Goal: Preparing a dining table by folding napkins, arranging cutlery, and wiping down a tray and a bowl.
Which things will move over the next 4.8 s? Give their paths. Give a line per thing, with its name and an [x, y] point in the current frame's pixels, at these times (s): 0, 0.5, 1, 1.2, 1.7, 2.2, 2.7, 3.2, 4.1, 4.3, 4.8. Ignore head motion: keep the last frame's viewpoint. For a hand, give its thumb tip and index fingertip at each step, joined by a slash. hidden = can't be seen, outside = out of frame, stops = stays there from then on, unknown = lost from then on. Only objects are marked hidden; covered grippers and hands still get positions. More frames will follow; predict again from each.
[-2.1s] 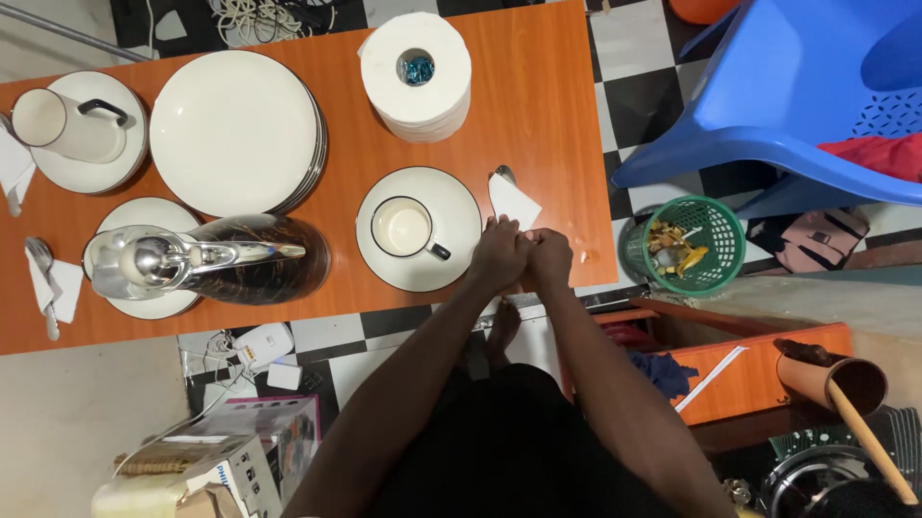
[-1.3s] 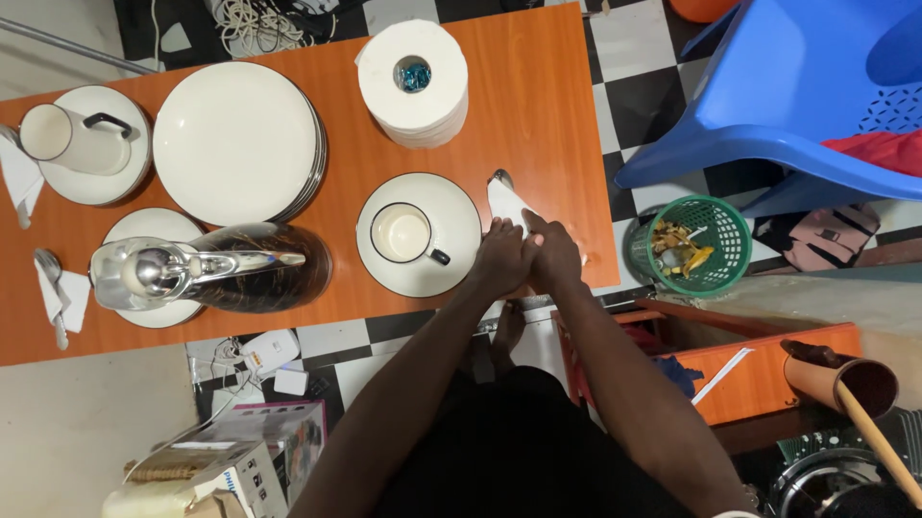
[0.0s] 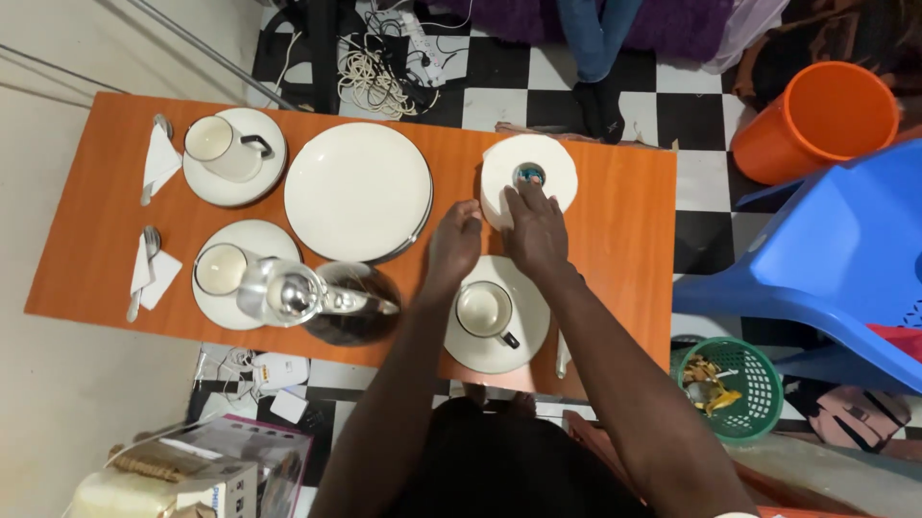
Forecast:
white paper roll: [529, 181] [530, 207] [542, 205] [555, 204] [566, 199] [569, 197] [574, 201] [583, 200] stops
white tissue sheet: hidden [465, 198] [480, 204] [488, 206] [508, 191] [515, 186] [509, 194] [492, 176] [544, 247] [562, 290] [557, 312]
left hand: [477, 214]/[476, 204] [474, 219]/[455, 192] [467, 211]/[464, 205] [467, 219]/[459, 204] [496, 195]/[489, 202] [511, 194]/[507, 195] [499, 189]/[491, 198] [492, 193]/[482, 194] [521, 183]/[541, 175] [541, 241]/[558, 235] [535, 339]/[538, 261]
right hand: [505, 230]/[510, 189] [579, 236]/[558, 216] [532, 249]/[536, 215] [560, 258]/[563, 214] [541, 240]/[590, 177] [522, 215]/[592, 160] [536, 219]/[599, 165] [542, 220]/[609, 164] [583, 284]/[555, 276] [609, 294]/[568, 285] [586, 303]/[567, 282]

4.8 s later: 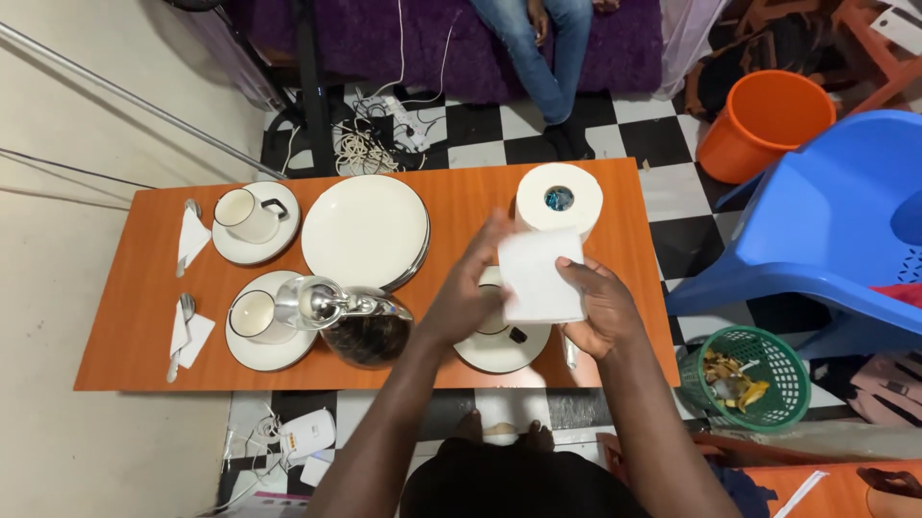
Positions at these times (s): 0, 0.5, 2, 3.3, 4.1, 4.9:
white tissue sheet: [542, 276] [519, 289] [401, 404] [650, 327] [679, 330] [679, 330]
black and silver thermos flask: [351, 319] [351, 319] [304, 357] [359, 337] stops
left hand: [521, 286]/[515, 227] [509, 248]/[510, 241] [323, 376]/[331, 367] [637, 306]/[626, 297] [664, 299]/[641, 271] outside
right hand: [564, 262]/[547, 252] [539, 274]/[524, 268] [426, 402]/[431, 378] [667, 324]/[670, 325] [722, 322]/[728, 322] outside

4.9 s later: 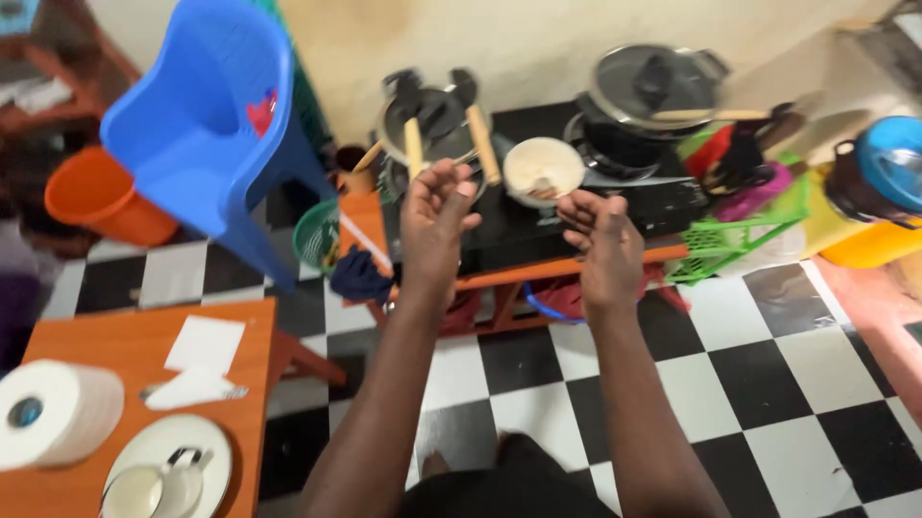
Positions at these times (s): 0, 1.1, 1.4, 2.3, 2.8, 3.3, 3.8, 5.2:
left hand: [464, 186]/[452, 169] outside outside outside outside outside outside outside
right hand: [620, 201]/[577, 194] outside outside outside outside outside outside outside

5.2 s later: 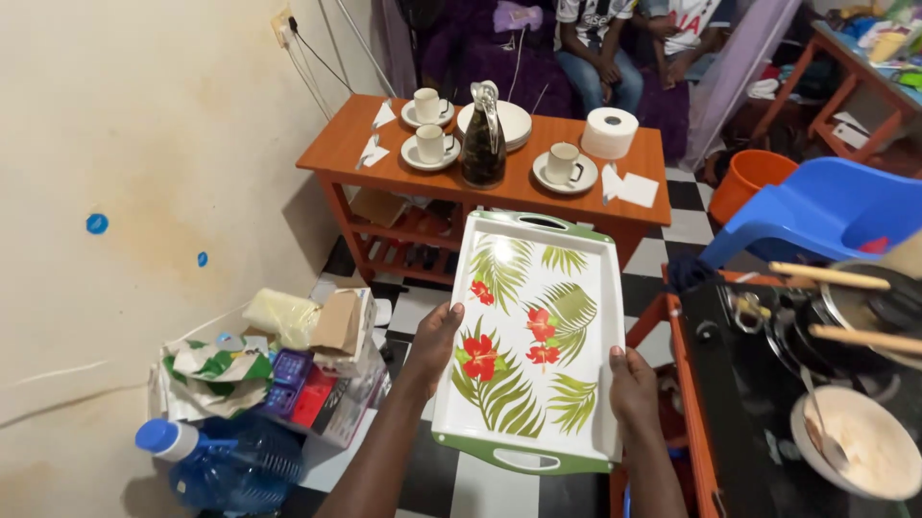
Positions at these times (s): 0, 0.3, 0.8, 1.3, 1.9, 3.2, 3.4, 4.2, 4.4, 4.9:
black and silver thermos flask: [483, 141] [483, 141] [483, 141] [463, 132] [466, 124] [440, 137] [441, 138] [449, 168] [447, 169] [448, 158]
floral tray with green handles: [533, 340] [507, 240] [523, 179] [550, 144] [540, 142] [469, 130] [472, 136] [472, 113] [470, 112] [473, 102]
left hand: [460, 302]/[472, 304] [450, 217]/[460, 224] [458, 145]/[464, 158] [476, 102]/[468, 111] [472, 70]/[466, 82] [433, 76]/[430, 83] [429, 78]/[428, 84] [398, 113]/[395, 124] [410, 151]/[417, 150] [412, 135]/[419, 134]
right hand: [616, 345]/[603, 347] [582, 267]/[577, 278] [581, 208]/[575, 214] [599, 181]/[591, 191] [587, 177]/[582, 185] [453, 200]/[452, 200] [456, 206]/[455, 206] [458, 186]/[459, 188] [456, 184]/[457, 186] [458, 170]/[463, 173]

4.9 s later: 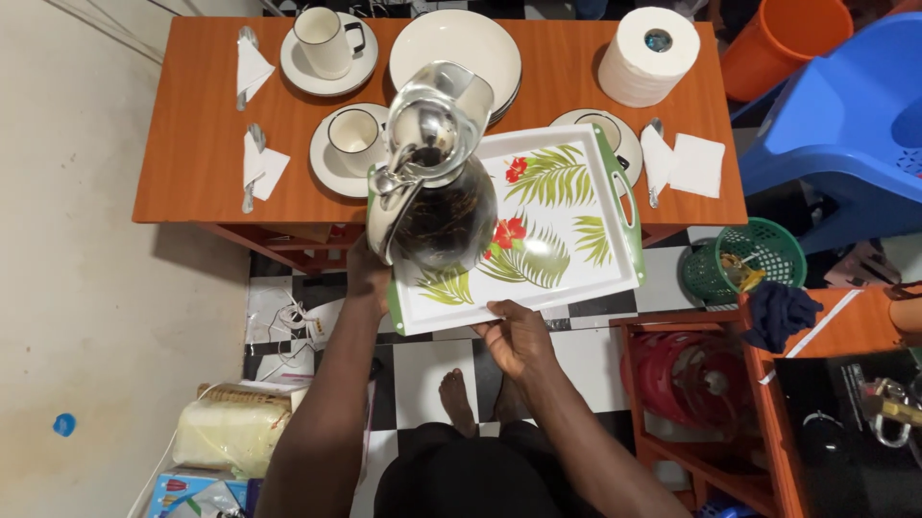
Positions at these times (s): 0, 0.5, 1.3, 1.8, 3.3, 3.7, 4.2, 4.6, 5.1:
black and silver thermos flask: [436, 187] [424, 181] [345, 224] [208, 243] [131, 210] [142, 210] [153, 210] [155, 199] [166, 189]
floral tray with green handles: [510, 230] [507, 230] [439, 235] [318, 237] [182, 169] [182, 169] [183, 167] [185, 160] [200, 152]
cutlery wrapped in a white napkin: [251, 68] [251, 68] [251, 68] [251, 68] [251, 68] [251, 68] [225, 32] [219, 35] [240, 41]
left hand: [386, 233]/[396, 218] [380, 221]/[393, 209] [333, 293]/[331, 281] [193, 309]/[204, 313] [138, 265]/[127, 262] [135, 256]/[134, 249] [137, 249]/[141, 251] [93, 236]/[121, 232] [73, 243]/[100, 243]
right hand: [491, 305]/[492, 285] [672, 278]/[624, 271] [556, 185]/[547, 187] [397, 168]/[399, 164] [184, 71]/[194, 68] [180, 72]/[186, 66] [182, 73]/[182, 60] [197, 75]/[197, 55] [170, 58]/[165, 24]

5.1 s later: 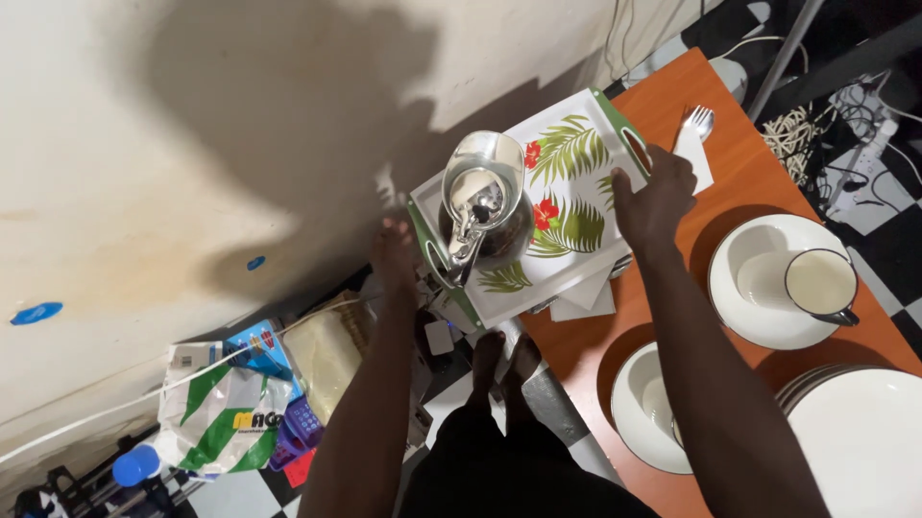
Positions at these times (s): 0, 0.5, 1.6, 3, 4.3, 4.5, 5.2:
white tissue sheet: outside outside outside outside [692, 470] stops
left hand: [387, 223]/[401, 227] [332, 209]/[317, 151] outside outside outside outside outside
right hand: [615, 175]/[649, 147] [695, 237]/[729, 223] outside outside outside outside outside

